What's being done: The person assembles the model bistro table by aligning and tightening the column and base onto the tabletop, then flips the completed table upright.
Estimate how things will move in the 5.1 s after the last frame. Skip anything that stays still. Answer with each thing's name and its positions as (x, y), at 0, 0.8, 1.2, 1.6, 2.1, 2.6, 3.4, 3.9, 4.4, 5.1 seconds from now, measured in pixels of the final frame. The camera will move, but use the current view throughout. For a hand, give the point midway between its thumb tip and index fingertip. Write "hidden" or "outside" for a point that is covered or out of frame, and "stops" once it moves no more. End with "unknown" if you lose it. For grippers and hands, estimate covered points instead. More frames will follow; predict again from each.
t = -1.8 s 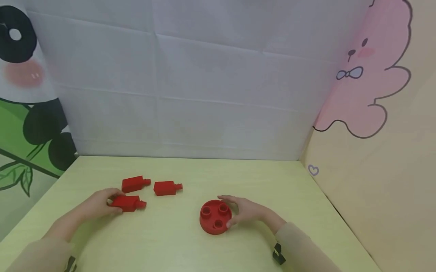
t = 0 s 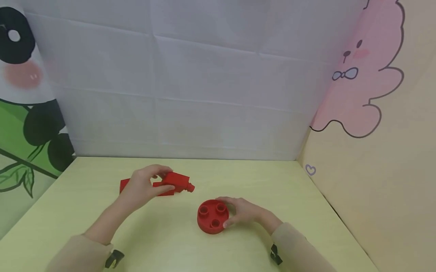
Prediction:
red leg with threaded tip: (177, 181) (198, 196) (201, 202) (203, 203) (204, 204) (200, 203) (201, 202) (201, 201) (201, 201) (204, 201)
left hand: (167, 179) (197, 193) (201, 199) (202, 201) (203, 201) (195, 198) (193, 192) (196, 193) (197, 192) (200, 191)

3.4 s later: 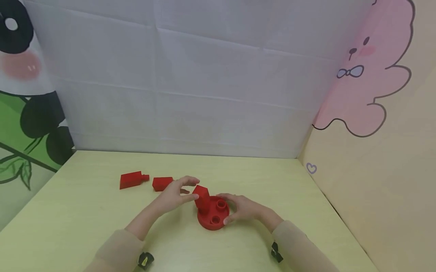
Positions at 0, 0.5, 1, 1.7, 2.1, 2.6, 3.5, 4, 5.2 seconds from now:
left hand: (194, 188) (197, 189) (198, 188) (202, 188) (204, 184) (206, 188) (204, 195) (208, 193) (199, 195)

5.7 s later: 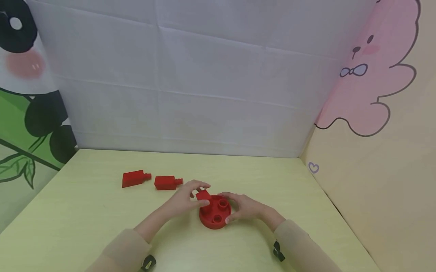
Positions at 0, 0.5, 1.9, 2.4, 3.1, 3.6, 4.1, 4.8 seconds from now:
left hand: (204, 193) (205, 195) (201, 190) (201, 192) (188, 176) (163, 172) (159, 179) (158, 182)
right hand: (214, 207) (215, 207) (215, 207) (215, 207) (215, 200) (199, 192) (192, 189) (192, 192)

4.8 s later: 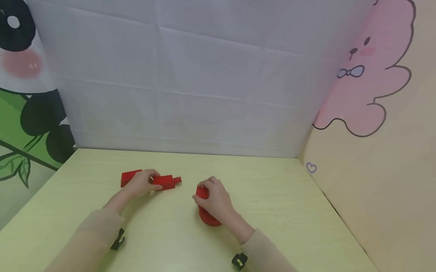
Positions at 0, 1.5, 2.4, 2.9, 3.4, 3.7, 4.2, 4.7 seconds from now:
red round tabletop with three sockets: (210, 215) (211, 203) (211, 202) (208, 202) stops
red leg with threaded tip: (202, 194) (218, 204) (219, 201) (220, 199) (220, 195) stops
red leg with threaded tip: (166, 182) (183, 181) (193, 182) (194, 187) (196, 190) (199, 192) (203, 194) (204, 193)
left hand: (156, 182) (174, 175) (189, 175) (193, 180) (197, 186) (200, 188) (203, 192) (206, 191)
right hand: (191, 191) (211, 205) (210, 200) (212, 197) (215, 191) stops

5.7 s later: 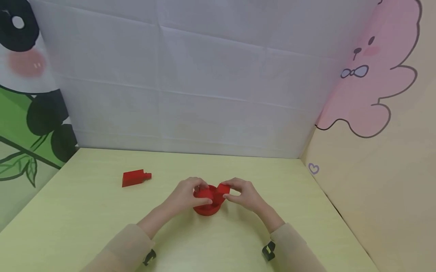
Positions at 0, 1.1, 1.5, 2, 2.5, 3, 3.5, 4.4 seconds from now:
left hand: (204, 194) (199, 193) (196, 195) (195, 191) (195, 188) (194, 184) (194, 188) (200, 186)

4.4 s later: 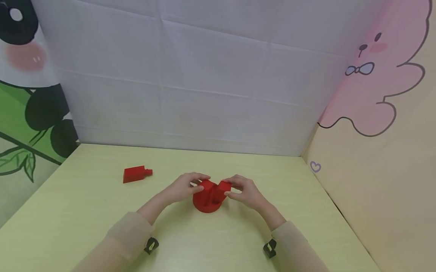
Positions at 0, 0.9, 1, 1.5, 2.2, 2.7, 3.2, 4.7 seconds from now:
left hand: (201, 183) (205, 185) (205, 185) (203, 188) (203, 188) (206, 190) (205, 192) (197, 192)

